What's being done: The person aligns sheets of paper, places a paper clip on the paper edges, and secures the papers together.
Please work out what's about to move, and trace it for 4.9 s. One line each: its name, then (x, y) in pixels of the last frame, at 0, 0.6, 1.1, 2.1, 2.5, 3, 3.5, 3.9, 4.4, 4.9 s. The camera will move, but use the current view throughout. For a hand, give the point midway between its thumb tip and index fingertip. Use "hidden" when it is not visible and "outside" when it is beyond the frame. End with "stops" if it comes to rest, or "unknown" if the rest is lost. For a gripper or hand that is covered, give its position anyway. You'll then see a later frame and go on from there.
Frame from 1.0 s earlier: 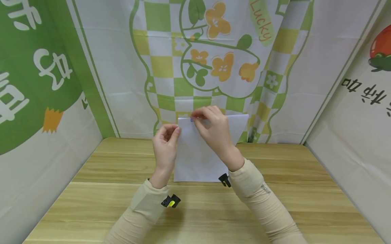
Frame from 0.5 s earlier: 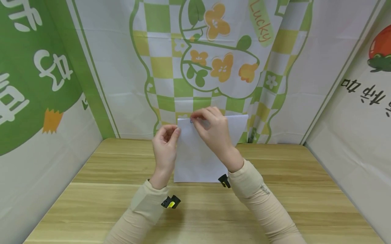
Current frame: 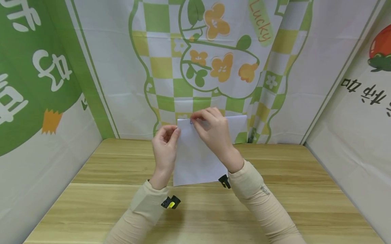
right hand: (187, 119) (187, 119) (186, 120) (186, 120) (186, 120) (189, 120) (200, 119) (209, 118) (221, 116) (230, 116)

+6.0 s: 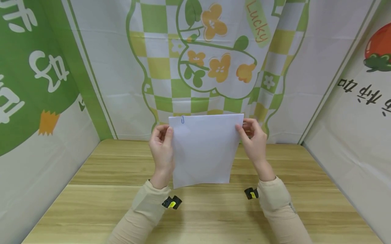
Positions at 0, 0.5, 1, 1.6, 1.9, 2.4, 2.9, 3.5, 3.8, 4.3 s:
stack of white paper sheets: (204, 150) (204, 151) (204, 152) (206, 153) (207, 153) (209, 154) (209, 160) (211, 165) (212, 167) (214, 168)
blue paper clip: (183, 120) (182, 119) (183, 119) (184, 118) (186, 118) (188, 117) (188, 117) (190, 121) (192, 123) (195, 125)
right hand: (233, 124) (232, 132) (226, 142) (225, 144) (226, 143) (228, 143) (228, 143) (229, 147) (230, 148) (232, 152)

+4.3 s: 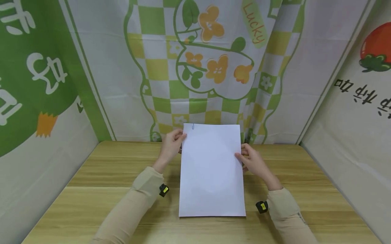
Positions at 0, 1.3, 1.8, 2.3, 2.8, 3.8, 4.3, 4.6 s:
stack of white paper sheets: (212, 169) (211, 167) (212, 167) (213, 169) (213, 170) (213, 176) stops
blue paper clip: (193, 126) (194, 128) (196, 130) (198, 132) (197, 135) (197, 142) stops
left hand: (182, 134) (183, 135) (185, 136) (186, 140) (186, 144) (186, 149) stops
right hand: (230, 152) (229, 151) (229, 152) (229, 154) (228, 156) (228, 159) stops

